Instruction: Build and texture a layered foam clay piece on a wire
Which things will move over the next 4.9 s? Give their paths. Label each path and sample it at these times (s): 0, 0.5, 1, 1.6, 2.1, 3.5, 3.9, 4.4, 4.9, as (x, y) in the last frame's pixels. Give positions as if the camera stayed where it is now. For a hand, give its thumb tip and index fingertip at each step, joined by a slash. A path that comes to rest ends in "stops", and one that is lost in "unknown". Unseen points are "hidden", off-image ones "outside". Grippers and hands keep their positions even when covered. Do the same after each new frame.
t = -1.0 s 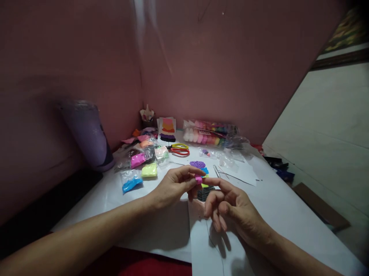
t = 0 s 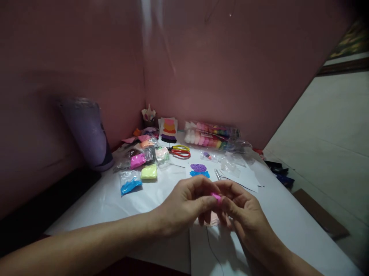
small lump of pink foam clay: (216, 198) (210, 196) (212, 191) (208, 196) (201, 195) (204, 203) (202, 202) (200, 200) (199, 202)
left hand: (225, 197)/(216, 196) (217, 192)/(212, 192) (216, 186)/(213, 187) (211, 190)/(208, 192) (216, 196)/(203, 196) (218, 208)/(210, 202) (215, 197)/(208, 203) (221, 202)/(206, 202) (225, 210)/(207, 209)
right hand: (218, 196)/(213, 187) (212, 195)/(206, 195) (217, 184)/(210, 185) (241, 211)/(231, 220) (230, 210)/(225, 222) (209, 198)/(212, 205) (208, 198)/(210, 206) (208, 199)/(209, 208) (206, 203)/(209, 210)

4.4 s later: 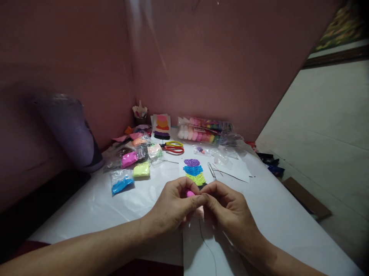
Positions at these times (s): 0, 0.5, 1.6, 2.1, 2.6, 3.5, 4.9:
small lump of pink foam clay: (191, 195) (190, 197) (189, 192) (187, 192) (188, 193) (190, 193) (202, 192)
left hand: (211, 194)/(197, 196) (214, 202)/(197, 203) (209, 191)/(199, 198) (205, 187)/(196, 200) (203, 185)/(197, 200) (193, 171)/(206, 191) (202, 191)/(198, 196)
right hand: (199, 193)/(200, 202) (196, 197)/(200, 204) (198, 190)/(201, 201) (198, 192)/(202, 200) (197, 193)/(200, 201) (206, 194)/(200, 190) (211, 198)/(207, 192)

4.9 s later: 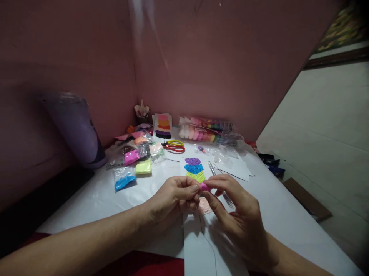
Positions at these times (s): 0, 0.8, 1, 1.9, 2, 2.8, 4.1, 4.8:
small lump of pink foam clay: (204, 187) (204, 188) (217, 185) (212, 188) (200, 195) (211, 188) stops
left hand: (203, 186)/(199, 191) (205, 188)/(201, 193) (204, 187)/(201, 193) (203, 185)/(203, 181) (203, 186)/(201, 181) (203, 185)/(202, 181) (205, 191)/(206, 181) (189, 204)/(205, 181)
right hand: (212, 194)/(208, 187) (212, 196)/(209, 189) (215, 193)/(214, 187) (211, 195)/(207, 190) (208, 199)/(202, 196) (212, 195)/(207, 192) stops

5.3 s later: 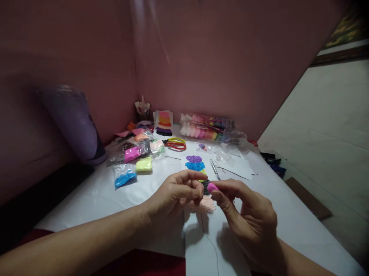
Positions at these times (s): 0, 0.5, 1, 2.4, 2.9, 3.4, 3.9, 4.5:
small lump of pink foam clay: (212, 187) (215, 185) (214, 189) (210, 186) (204, 186) (215, 183) (209, 189) (215, 189)
left hand: (201, 198)/(207, 179) (202, 188)/(201, 176) (200, 186)/(198, 174) (198, 182)/(205, 178) (192, 178)/(201, 174) (197, 179)/(204, 174) (208, 188)/(215, 197) (210, 190)/(217, 197)

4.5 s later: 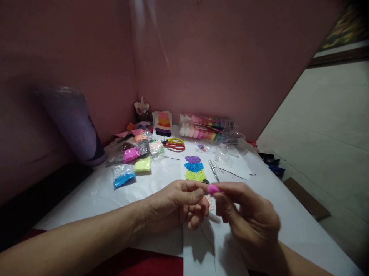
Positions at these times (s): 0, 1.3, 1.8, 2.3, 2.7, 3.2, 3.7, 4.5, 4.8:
small lump of pink foam clay: (213, 189) (213, 189) (206, 191) (204, 189) (203, 188) (204, 191) (206, 181) (199, 186) (198, 188)
left hand: (208, 190)/(215, 197) (207, 190)/(212, 192) (206, 184)/(200, 197) (205, 184)/(200, 195) (203, 184)/(202, 189) (204, 189)/(204, 192) (199, 182)/(196, 177) (205, 187)/(200, 189) (208, 190)/(205, 194)
right hand: (217, 195)/(212, 191) (214, 194)/(210, 192) (209, 196)/(202, 191) (208, 193)/(201, 189) (208, 193)/(202, 183) (207, 194)/(200, 190) (218, 182)/(215, 177) (206, 194)/(200, 185) (206, 193)/(198, 187)

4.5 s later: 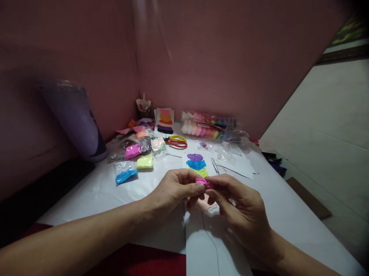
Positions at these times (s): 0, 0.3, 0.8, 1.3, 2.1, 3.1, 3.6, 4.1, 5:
left hand: (210, 185)/(204, 187) (213, 188)/(209, 192) (209, 182)/(204, 189) (210, 182)/(208, 189) (205, 181)/(212, 178) (203, 185)/(202, 174) (196, 182)/(199, 170) (198, 182)/(203, 173) (193, 179)/(201, 167)
right hand: (210, 192)/(204, 182) (210, 191)/(202, 184) (207, 193)/(201, 186) (209, 188)/(204, 185) (211, 188)/(207, 185) (204, 196)/(200, 191) (216, 183)/(214, 179) (209, 188)/(205, 187) (213, 184)/(210, 185)

